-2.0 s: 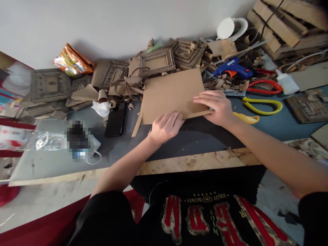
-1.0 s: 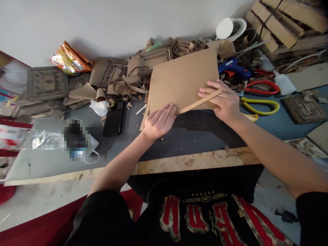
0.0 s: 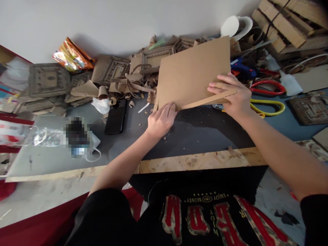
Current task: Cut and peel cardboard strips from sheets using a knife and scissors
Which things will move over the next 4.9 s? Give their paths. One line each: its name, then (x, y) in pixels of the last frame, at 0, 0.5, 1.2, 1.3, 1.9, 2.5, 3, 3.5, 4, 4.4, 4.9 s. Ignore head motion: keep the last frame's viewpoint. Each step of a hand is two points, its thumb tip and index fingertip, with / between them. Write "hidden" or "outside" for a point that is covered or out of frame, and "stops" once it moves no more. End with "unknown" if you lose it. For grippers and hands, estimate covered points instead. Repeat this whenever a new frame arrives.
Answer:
flat cardboard sheet: (194, 72) (192, 75) (195, 74) (195, 74) (195, 73) (193, 75) (192, 77) (195, 75) (192, 73) (188, 75) (208, 57)
long narrow cardboard strip: (206, 100) (185, 76) (204, 92) (204, 91) (204, 94) (198, 81) (194, 60) (172, 49) (209, 90) (203, 101) (207, 99)
left hand: (176, 112)/(176, 106) (175, 111)/(171, 113) (167, 108)/(169, 105) (167, 108)/(168, 106) (171, 109)/(171, 107) (170, 107)/(168, 104) (165, 102)/(166, 100) (162, 99)/(160, 107) (164, 104)/(167, 100) (163, 104)/(166, 102) (170, 103)/(163, 97)
right hand: (218, 93)/(206, 88) (217, 94)/(205, 90) (218, 92)/(208, 87) (218, 91)/(207, 87) (219, 92)/(206, 89) (219, 92)/(206, 88) (219, 93)/(207, 87) (218, 93)/(205, 87) (221, 90)/(211, 83) (220, 87)/(213, 84) (233, 83)/(221, 78)

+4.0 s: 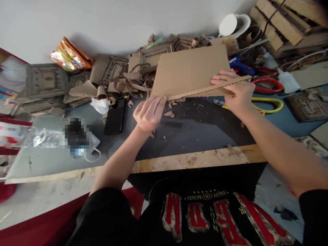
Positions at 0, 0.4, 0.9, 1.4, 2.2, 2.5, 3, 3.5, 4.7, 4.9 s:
flat cardboard sheet: (191, 72) (187, 74) (206, 55) (204, 53) (201, 60) (205, 54) (207, 50) (200, 82) (192, 86) (193, 86)
long narrow cardboard strip: (208, 89) (202, 100) (206, 98) (204, 98) (204, 98) (201, 104) (190, 109) (214, 117) (189, 122) (189, 122)
yellow utility knife: (222, 105) (222, 105) (222, 105) (222, 105) (222, 105) (222, 105) (222, 105) (222, 105) (185, 118) (184, 119)
left hand: (163, 103)/(166, 99) (162, 103)/(165, 101) (169, 102)/(162, 96) (164, 95)/(165, 99) (166, 94)/(165, 100) (165, 98)/(162, 102) (157, 99)/(154, 101) (171, 100)/(170, 101) (174, 112)/(172, 106) (175, 112)/(172, 107)
right hand: (219, 88)/(210, 81) (219, 85)/(212, 82) (232, 81)/(220, 76) (231, 80)/(220, 76) (228, 81)/(217, 78) (226, 80)/(216, 82) (210, 100)/(201, 99) (240, 86)/(227, 83) (193, 118)/(188, 117) (192, 119)/(188, 117)

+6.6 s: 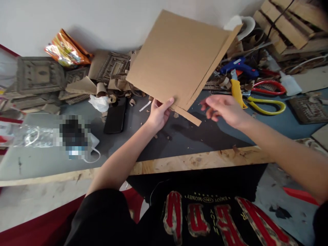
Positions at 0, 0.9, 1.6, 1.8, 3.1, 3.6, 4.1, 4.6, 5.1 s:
flat cardboard sheet: (177, 60) (168, 62) (169, 53) (165, 55) (187, 84) (188, 94) (191, 97) (194, 99) (196, 98)
long narrow cardboard strip: (214, 66) (234, 58) (235, 56) (230, 58) (224, 57) (222, 65) stops
yellow utility knife: (237, 91) (237, 91) (237, 91) (237, 91) (237, 91) (239, 89) (246, 82) (185, 124) (178, 127)
left hand: (175, 99)/(169, 94) (186, 107)/(184, 102) (187, 108)/(184, 102) (187, 109)/(182, 102) (170, 115)/(170, 110) (164, 94)/(164, 94) unknown
right hand: (206, 99)/(205, 106) (193, 107)/(198, 118) (191, 112)/(200, 120) (190, 112)/(199, 121) (231, 75)/(230, 78) (232, 94)/(244, 84) (235, 91)/(243, 85) (187, 126)/(187, 123) (183, 127)/(185, 127)

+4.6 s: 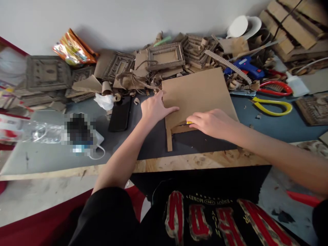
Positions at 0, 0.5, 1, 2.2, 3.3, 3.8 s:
yellow utility knife: (190, 123) (183, 126) (181, 126) (186, 127) (198, 124) (204, 122)
left hand: (178, 109)/(165, 95) (179, 112)/(173, 92) (179, 113)/(174, 92) unknown
right hand: (191, 125)/(191, 123) (187, 126)/(189, 126) (186, 124)/(188, 126) (197, 122)/(191, 125) (205, 121)/(201, 122) (210, 119)/(206, 119)

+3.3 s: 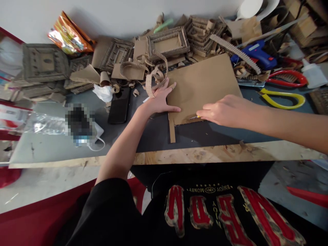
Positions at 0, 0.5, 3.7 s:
yellow utility knife: (198, 117) (206, 114) (272, 99)
right hand: (207, 114)/(203, 115) (212, 112)/(208, 112) (269, 100)/(266, 88)

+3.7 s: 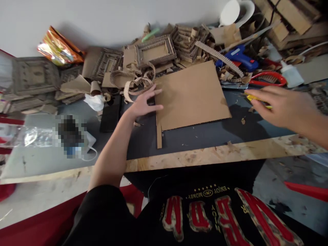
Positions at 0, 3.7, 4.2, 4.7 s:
yellow utility knife: (255, 100) hidden hidden (248, 108)
left hand: (164, 107)/(163, 90) (177, 118)/(178, 98) stops

